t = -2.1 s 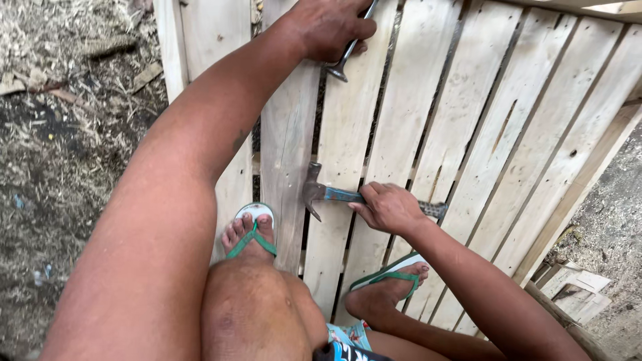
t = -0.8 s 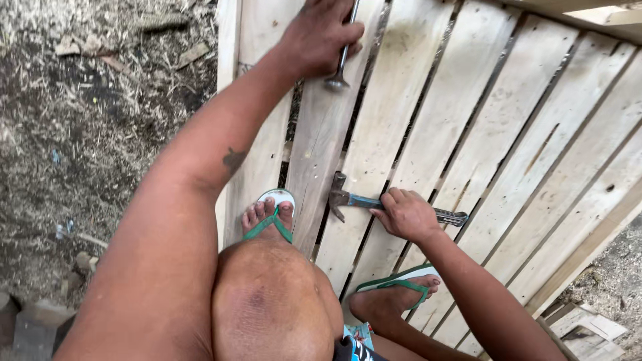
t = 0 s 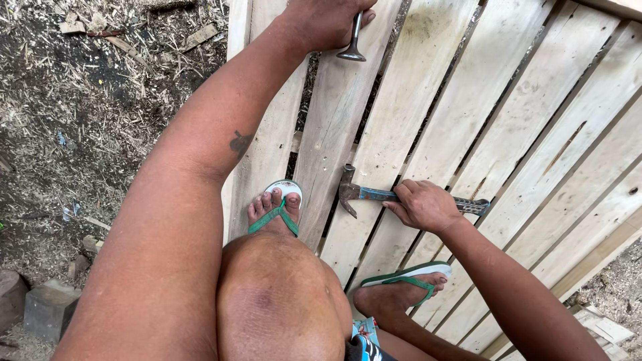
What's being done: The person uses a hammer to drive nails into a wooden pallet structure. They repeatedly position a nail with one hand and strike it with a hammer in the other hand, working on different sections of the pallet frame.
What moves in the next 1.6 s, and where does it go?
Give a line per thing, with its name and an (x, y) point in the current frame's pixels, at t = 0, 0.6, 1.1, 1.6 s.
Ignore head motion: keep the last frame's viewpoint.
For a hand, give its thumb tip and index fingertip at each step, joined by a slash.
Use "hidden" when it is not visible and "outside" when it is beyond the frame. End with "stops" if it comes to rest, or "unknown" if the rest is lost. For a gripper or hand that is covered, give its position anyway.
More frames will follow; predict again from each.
claw hammer with blue and black handle: (399, 199) (385, 212) (390, 178) (402, 122)
left hand: (371, 14)/(361, 12) (373, 14)/(361, 15) (371, 27)/(362, 16) (372, 28)/(362, 14)
right hand: (387, 204)/(403, 196) (380, 222)/(394, 209) (379, 188)/(395, 179) (382, 131)/(404, 130)

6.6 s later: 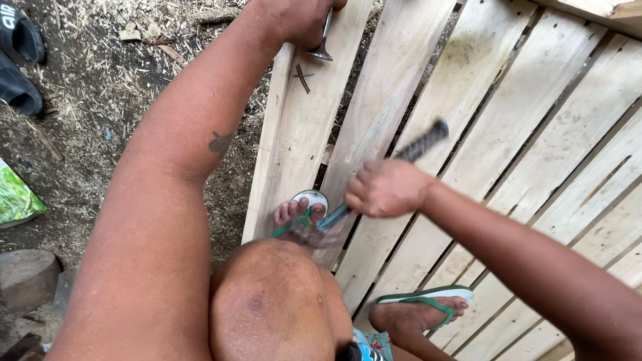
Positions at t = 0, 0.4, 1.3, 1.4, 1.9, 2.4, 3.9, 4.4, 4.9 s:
claw hammer with blue and black handle: (363, 198) (391, 172) (418, 181) (417, 181) (415, 178) (401, 185) (392, 138) (440, 194) (449, 192)
steel engine valve punch: (328, 20) (323, 28) (294, 48) (291, 44) (302, 30) (292, 16) outside outside outside
left hand: (313, 31)/(331, 8) (322, 38)/(330, 13) outside outside outside outside outside outside outside
right hand: (357, 201)/(367, 190) (380, 174)/(397, 171) (415, 195)/(429, 196) (414, 192)/(428, 193) (408, 192)/(426, 196) (390, 198)/(410, 188) (374, 160)/(425, 150) (435, 215)/(446, 212) (440, 212)/(459, 212)

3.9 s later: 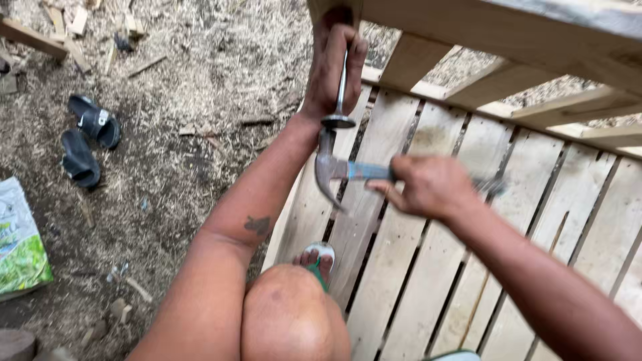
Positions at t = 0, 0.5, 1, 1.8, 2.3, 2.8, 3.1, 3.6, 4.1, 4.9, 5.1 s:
claw hammer with blue and black handle: (389, 173) (425, 219) (431, 216) (427, 262) (457, 229) (446, 211) (429, 210) (425, 264) (427, 220) (428, 227) (394, 228)
steel engine valve punch: (343, 78) (339, 73) (345, 69) (354, 63) (351, 60) (346, 60) (347, 61) (350, 66) (352, 67) (347, 62) (346, 60)
left hand: (366, 37)/(359, 40) (364, 48)/(354, 51) (374, 37)/(361, 41) (375, 27)/(365, 32) (373, 28)/(368, 30) (372, 38)/(365, 45) (375, 38)/(367, 46) (375, 39)/(366, 43) (378, 38)/(372, 48) (369, 32)/(365, 42) (367, 30)/(364, 40)
right hand: (378, 188)/(411, 183) (422, 231)/(431, 235) (426, 228)/(440, 234) (415, 299)/(427, 257) (446, 228)/(464, 217) (437, 223)/(455, 222) (419, 221)/(442, 215) (417, 275)/(433, 243) (415, 229)/(441, 221) (414, 243)/(446, 229) (383, 238)/(407, 214)

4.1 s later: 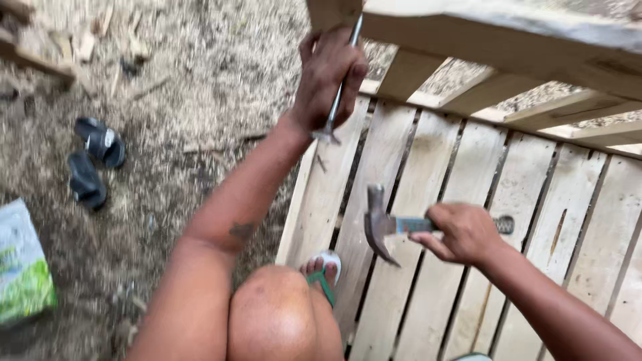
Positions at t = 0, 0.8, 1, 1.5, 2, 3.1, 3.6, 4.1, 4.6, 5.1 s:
claw hammer with blue and black handle: (423, 225) (426, 233) (392, 236) (434, 214) (428, 245) (429, 229) (433, 229) (481, 263) (446, 252) (447, 241)
steel engine valve punch: (341, 82) (336, 77) (335, 76) (351, 115) (361, 125) (356, 119) (361, 118) (386, 109) stops
left hand: (365, 54)/(359, 63) (356, 48)/(352, 58) (354, 46)/(351, 55) (381, 104)/(364, 99) (391, 121)/(370, 105) (379, 98)/(369, 94) (387, 90)/(374, 89) (409, 80)/(397, 82) (410, 84)/(393, 87) (409, 84)/(393, 86)
right hand: (413, 235)/(438, 224) (413, 249)/(443, 233) (382, 247)/(404, 221) (424, 224)/(447, 224) (417, 251)/(440, 247) (413, 225)/(427, 230) (415, 224)/(426, 228) (443, 226)/(455, 231) (422, 214)/(428, 225) (422, 211)/(431, 225)

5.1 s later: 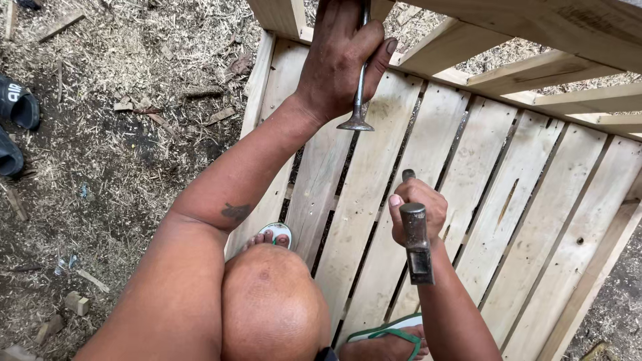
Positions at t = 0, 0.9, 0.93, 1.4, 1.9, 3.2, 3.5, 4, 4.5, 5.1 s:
claw hammer with blue and black handle: (414, 226) (405, 226) (404, 226) (402, 217) (403, 199) (406, 243) (386, 200) (407, 212) stops
steel engine valve punch: (361, 72) (359, 75) (358, 75) (362, 71) (359, 71) (357, 74) (363, 84) (404, 86) (401, 82) (409, 79)
left hand: (392, 43)/(373, 45) (384, 47)/(371, 44) (383, 46)/(370, 44) (386, 36)/(373, 42) (390, 32)/(375, 35) (390, 38)/(379, 39) (393, 42)/(381, 37) (446, 74)/(428, 56) (443, 66)/(422, 53) (446, 56)/(431, 46)
right hand: (394, 192)/(401, 207) (384, 190)/(394, 208) (384, 191)/(394, 208) (381, 189)/(393, 204) (395, 168)/(406, 180) (383, 211)/(408, 221) (382, 174)/(394, 188) (400, 183)/(412, 200) (398, 188)/(412, 205) (401, 190)/(411, 207)

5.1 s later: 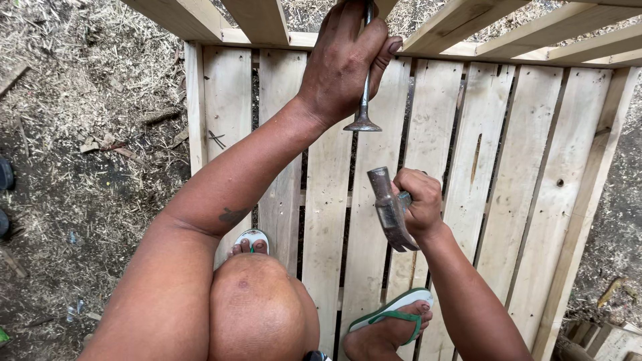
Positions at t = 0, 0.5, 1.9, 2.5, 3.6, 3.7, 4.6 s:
claw hammer with blue and black handle: (398, 204) (429, 130) (427, 85) (395, 156) (372, 143) (370, 141) (414, 191)
steel engine valve punch: (366, 72) (377, 85) (362, 38) (354, 44) (344, 29) (344, 26) (343, 36)
left hand: (396, 42)/(381, 35) (397, 83)/(380, 58) (383, 35)/(347, 2) (377, 15)/outside outside (365, 1)/outside outside
right hand: (385, 182)/(400, 197) (401, 125)/(402, 99) (390, 71)/(381, 71) (374, 131)/(367, 149) (348, 131)/(345, 149) (346, 133)/(346, 150) (395, 163)/(383, 172)

